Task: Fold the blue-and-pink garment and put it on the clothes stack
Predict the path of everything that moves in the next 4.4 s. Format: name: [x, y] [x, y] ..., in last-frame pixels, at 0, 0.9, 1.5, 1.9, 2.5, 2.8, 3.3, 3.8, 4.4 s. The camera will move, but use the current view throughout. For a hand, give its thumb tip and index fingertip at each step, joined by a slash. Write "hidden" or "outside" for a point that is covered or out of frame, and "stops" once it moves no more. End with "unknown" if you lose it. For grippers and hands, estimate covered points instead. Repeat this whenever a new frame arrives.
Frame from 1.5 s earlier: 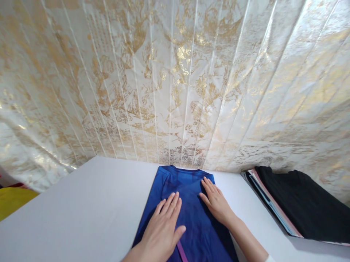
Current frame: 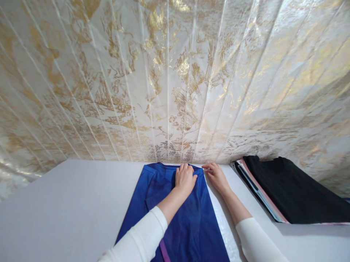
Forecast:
blue-and-pink shirt: [175, 217] [175, 222] [175, 221] [175, 222] [175, 224] [175, 224] [174, 224] [172, 219] [172, 217]
left hand: [195, 176]/[193, 174] [192, 174]/[193, 173] [197, 173]/[195, 169] [197, 176]/[199, 169] [194, 175]/[195, 170] [194, 175]/[195, 171] [188, 173]/[192, 170] [208, 209]/[200, 185] [203, 210]/[193, 187]
right hand: [209, 172]/[202, 169] [203, 169]/[201, 170] [203, 168]/[200, 168] [202, 170]/[196, 169] [197, 167]/[198, 170] [198, 168]/[199, 170] [197, 168]/[199, 170] [197, 168]/[199, 170] [196, 181]/[187, 174]

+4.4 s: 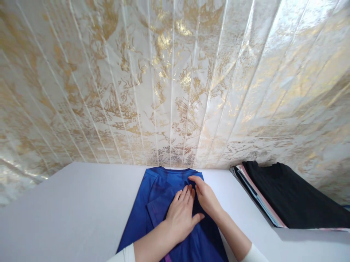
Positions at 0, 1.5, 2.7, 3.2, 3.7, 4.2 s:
blue-and-pink shirt: [174, 220] [176, 232] [170, 226] [173, 223] [174, 225] [174, 231]
left hand: [204, 214]/[195, 190] [179, 234]/[174, 203] [156, 188]/[157, 176] [165, 187]/[163, 174] [170, 185]/[165, 171] [170, 205]/[169, 186]
right hand: [197, 185]/[188, 178] [177, 201]/[183, 183] [163, 211]/[166, 188] [179, 189]/[183, 174] [182, 185]/[187, 173] [179, 198]/[183, 181]

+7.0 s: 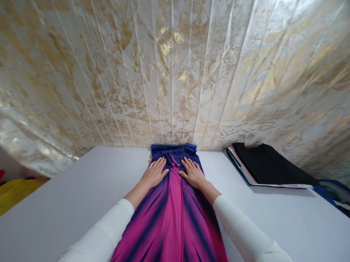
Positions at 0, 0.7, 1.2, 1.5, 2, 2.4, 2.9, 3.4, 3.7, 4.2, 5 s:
blue-and-pink shirt: [174, 207] [175, 227] [175, 228] [175, 229] [173, 233] [175, 225] [175, 232] [174, 235] [174, 235] [174, 235] [173, 191]
left hand: [168, 169]/[167, 159] outside/[168, 230] outside outside outside unknown
right hand: [179, 171]/[182, 160] [184, 242]/[184, 210] outside outside outside [177, 184]/[171, 175] [177, 181]/[172, 174] [176, 193]/[172, 183] [175, 194]/[173, 183] [178, 204]/[171, 191] [188, 174]/[184, 170]

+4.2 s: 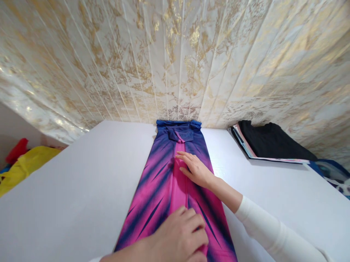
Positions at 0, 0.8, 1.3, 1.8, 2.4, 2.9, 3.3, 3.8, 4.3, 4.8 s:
blue-and-pink shirt: [178, 188] [177, 160] [177, 159] [178, 159] [178, 159] [178, 161] stops
left hand: [206, 243]/[202, 237] [176, 147]/[178, 140] [191, 189]/[196, 195] [199, 194]/[200, 194] [203, 192]/[201, 193] [207, 197]/[205, 195] [207, 196]/[206, 197] [207, 194]/[205, 194] [211, 202]/[209, 199] [206, 197]/[208, 196]
right hand: [182, 168]/[176, 158] [192, 146]/[188, 143] [209, 189]/[203, 189] [204, 174]/[202, 176] [203, 174]/[199, 174] stops

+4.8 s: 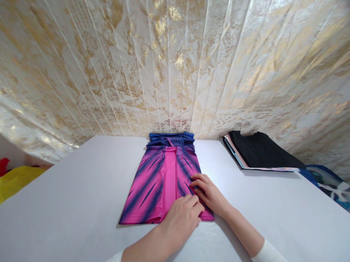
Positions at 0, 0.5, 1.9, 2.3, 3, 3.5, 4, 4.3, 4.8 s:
left hand: [199, 217]/[202, 216] [181, 221]/[184, 223] [130, 214]/[131, 220] [124, 222]/[129, 222] [120, 221]/[130, 220] [124, 223]/[129, 221] [120, 226]/[126, 227] [128, 226]/[137, 225] [129, 234]/[137, 232]
right hand: [197, 188]/[190, 188] [192, 195]/[186, 184] [158, 210]/[155, 215] [158, 220]/[154, 220] [154, 221]/[154, 220] [155, 219]/[152, 221] [155, 216]/[149, 213] [150, 218]/[147, 219] [154, 217]/[149, 218]

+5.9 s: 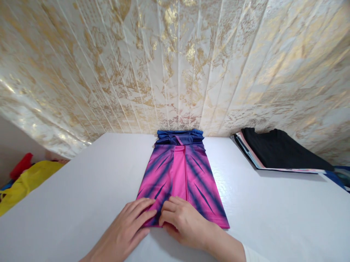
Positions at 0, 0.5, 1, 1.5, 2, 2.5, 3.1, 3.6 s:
blue-and-pink shirt: [179, 179] [180, 179] [180, 181] [181, 182] [181, 183] [181, 184] [181, 187] [182, 188]
left hand: [149, 227]/[156, 213] [149, 221]/[155, 221] [149, 221]/[154, 220] [143, 236]/[156, 226] [158, 236]/[167, 213] [171, 231]/[180, 204] [173, 216]/[179, 193] [178, 220]/[180, 192]
right hand: [165, 224]/[162, 227] [165, 225]/[163, 226] [167, 222]/[164, 227] [167, 220]/[161, 220] [174, 209]/[163, 203] [159, 189]/[153, 175] [190, 197]/[184, 177] [186, 226]/[183, 194]

